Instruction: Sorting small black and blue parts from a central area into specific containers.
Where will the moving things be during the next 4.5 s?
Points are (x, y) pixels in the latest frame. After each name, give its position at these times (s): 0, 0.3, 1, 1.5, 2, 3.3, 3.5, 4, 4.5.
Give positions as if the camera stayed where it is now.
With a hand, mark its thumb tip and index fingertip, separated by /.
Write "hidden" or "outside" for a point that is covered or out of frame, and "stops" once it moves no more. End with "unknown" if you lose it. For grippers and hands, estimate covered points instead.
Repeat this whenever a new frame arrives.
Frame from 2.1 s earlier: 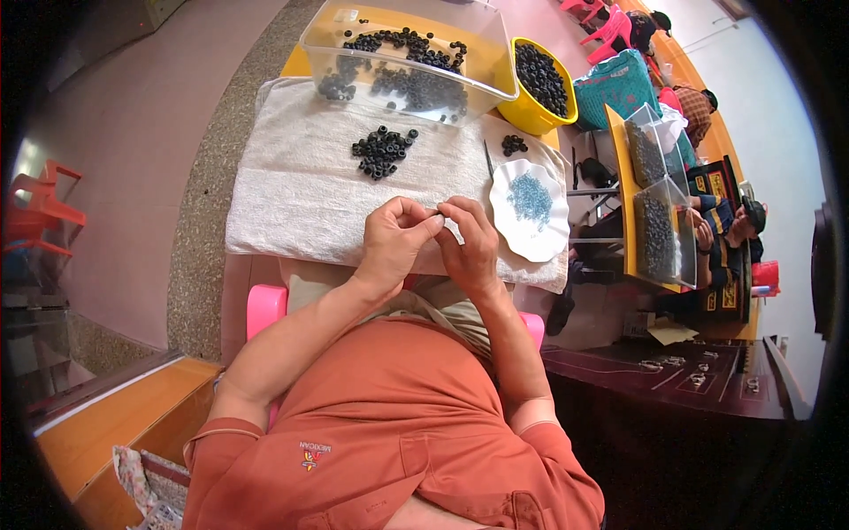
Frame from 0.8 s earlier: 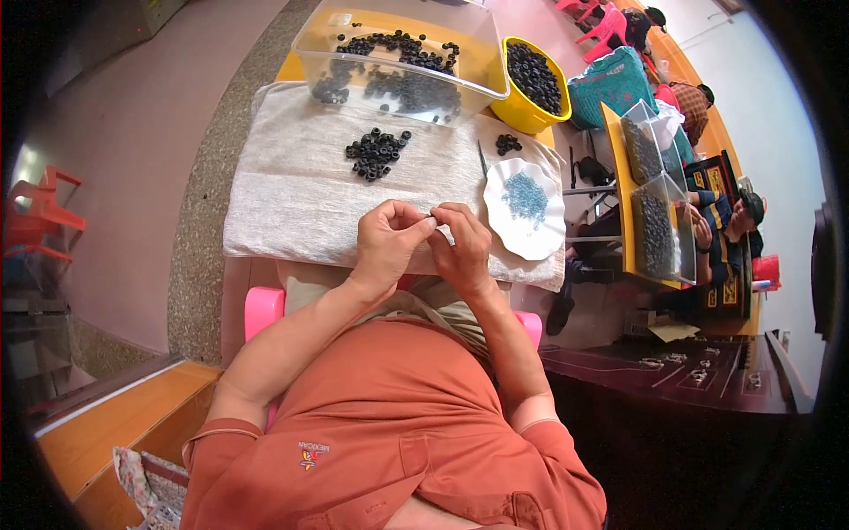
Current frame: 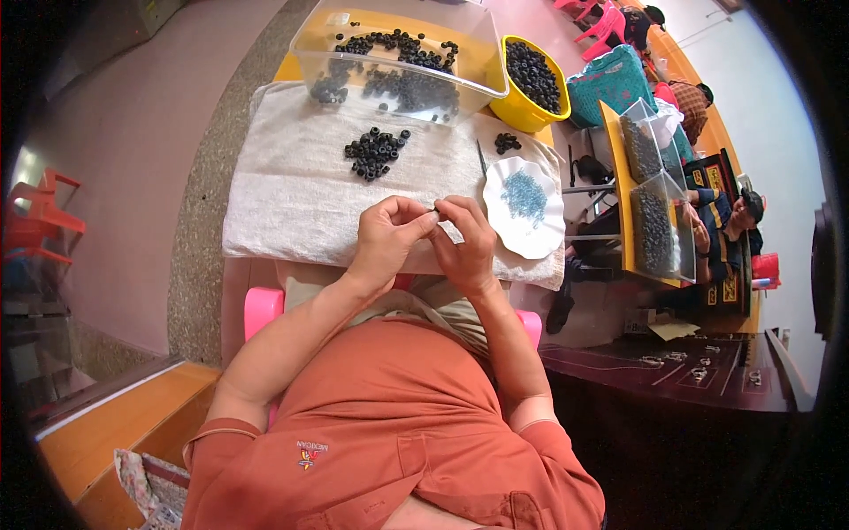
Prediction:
right hand: (433, 223)/(441, 203) (434, 223)/(441, 204) (441, 223)/(446, 205) (435, 224)/(441, 212) (436, 225)/(442, 207) (444, 222)/(440, 214) stops

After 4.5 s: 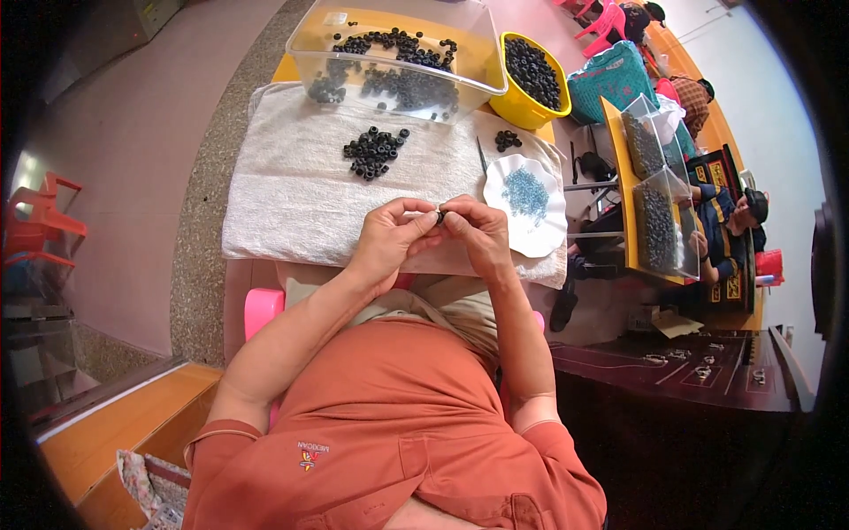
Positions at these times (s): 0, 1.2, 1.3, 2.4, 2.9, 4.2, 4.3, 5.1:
right hand: (448, 216)/(440, 212) (446, 215)/(434, 210) (446, 216)/(434, 210) (444, 225)/(443, 214) (445, 224)/(444, 213) (432, 235)/(435, 209) stops

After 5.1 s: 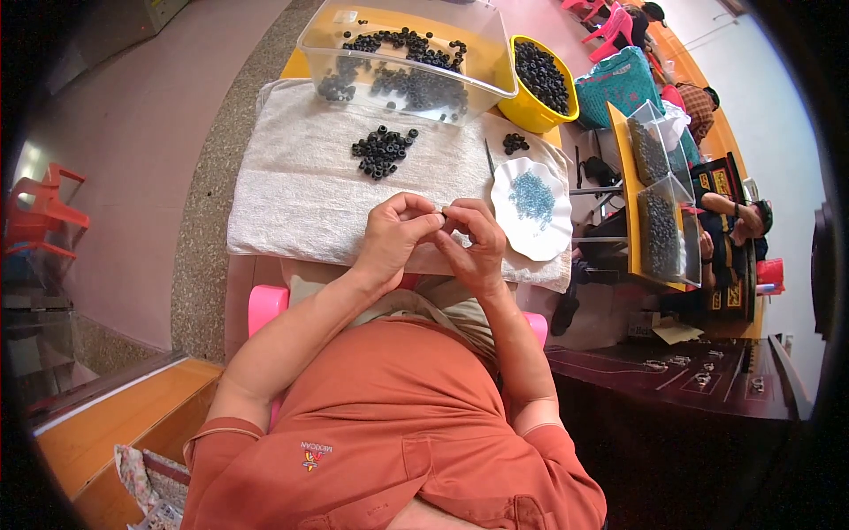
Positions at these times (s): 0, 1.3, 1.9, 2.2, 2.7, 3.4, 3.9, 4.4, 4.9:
small black plastic insert: (444, 215) (453, 215) (451, 219) (450, 217) (448, 213) (449, 211) (459, 204) (454, 206) (453, 208)
left hand: (437, 218)/(433, 209) (441, 214)/(449, 224) (442, 218)/(450, 230) (443, 217)/(450, 230) (438, 210)/(443, 219) (441, 217)/(442, 213) (421, 215)/(425, 210) (421, 217)/(428, 205) (430, 217)/(434, 211)
right hand: (436, 232)/(446, 211) (444, 228)/(456, 206) (445, 230)/(453, 210) (446, 229)/(454, 213) (449, 223)/(449, 211) (456, 214)/(449, 211) (466, 204)/(461, 200) (460, 206)/(456, 201) (459, 207)/(455, 202)

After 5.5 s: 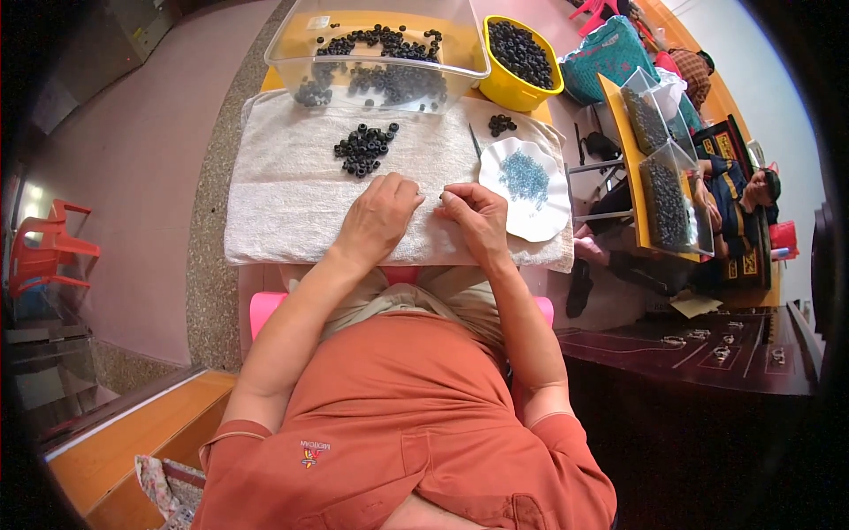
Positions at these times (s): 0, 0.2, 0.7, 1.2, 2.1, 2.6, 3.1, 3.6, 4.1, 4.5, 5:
black plastic ring: hidden hidden hidden (386, 170) hidden hidden hidden (428, 224) (429, 225) (431, 216) (436, 221)
left hand: (418, 200)/(411, 194) (413, 195)/(410, 187) (400, 181)/(399, 173) (380, 161)/(387, 163) (398, 173)/(405, 173) (413, 186)/(423, 190) (423, 198)/(430, 204) (426, 212)/(429, 221) (426, 209)/(432, 217) (423, 208)/(431, 204) (428, 218)/(433, 212)
right hand: (447, 196)/(442, 193) (447, 196)/(443, 192) (440, 200)/(439, 195) (440, 196)/(439, 189) (433, 197)/(435, 191) (433, 205)/(435, 196) (433, 211)/(434, 203) (435, 220)/(436, 213) (439, 217)/(444, 211) (449, 219)/(450, 213) (441, 227)/(441, 222)

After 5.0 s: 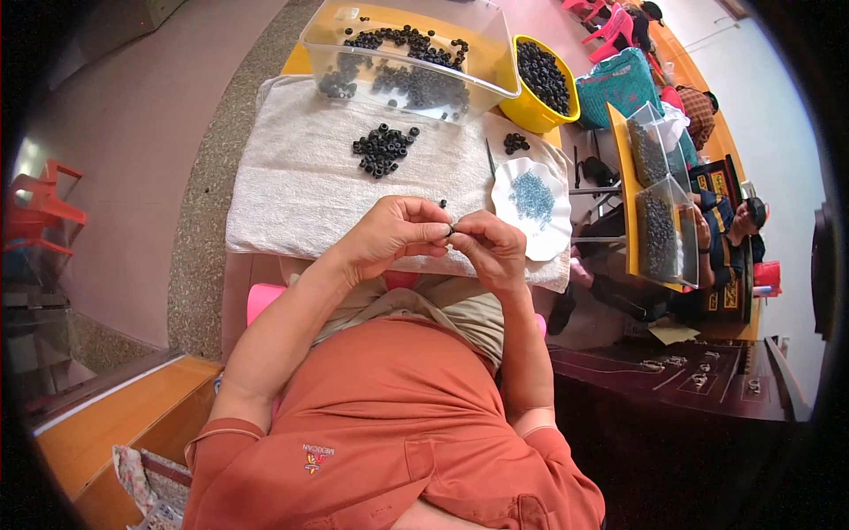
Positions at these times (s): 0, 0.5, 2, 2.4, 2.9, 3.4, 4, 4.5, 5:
small black plastic insert: (443, 203) (443, 203) (453, 200) (461, 200) (457, 206) (457, 209) (453, 215) stops
black plastic ring: (450, 231) (453, 228) (427, 190) (434, 199) (436, 203) (441, 208) (446, 215) stops
left hand: (444, 228)/(448, 222) (446, 229)/(450, 223) (417, 187)/(421, 182) (424, 196)/(428, 190) (428, 199)/(431, 193) (433, 206)/(436, 200) (440, 215)/(442, 207) (439, 218)/(442, 212) (435, 212)/(435, 209)
right hand: (453, 237)/(454, 233) (451, 239)/(455, 230) (456, 210)/(452, 195) (467, 205)/(463, 193) (461, 212)/(459, 201) (458, 218)/(460, 207) (453, 224)/(454, 211) (451, 226)/(452, 214) (442, 228)/(449, 210)

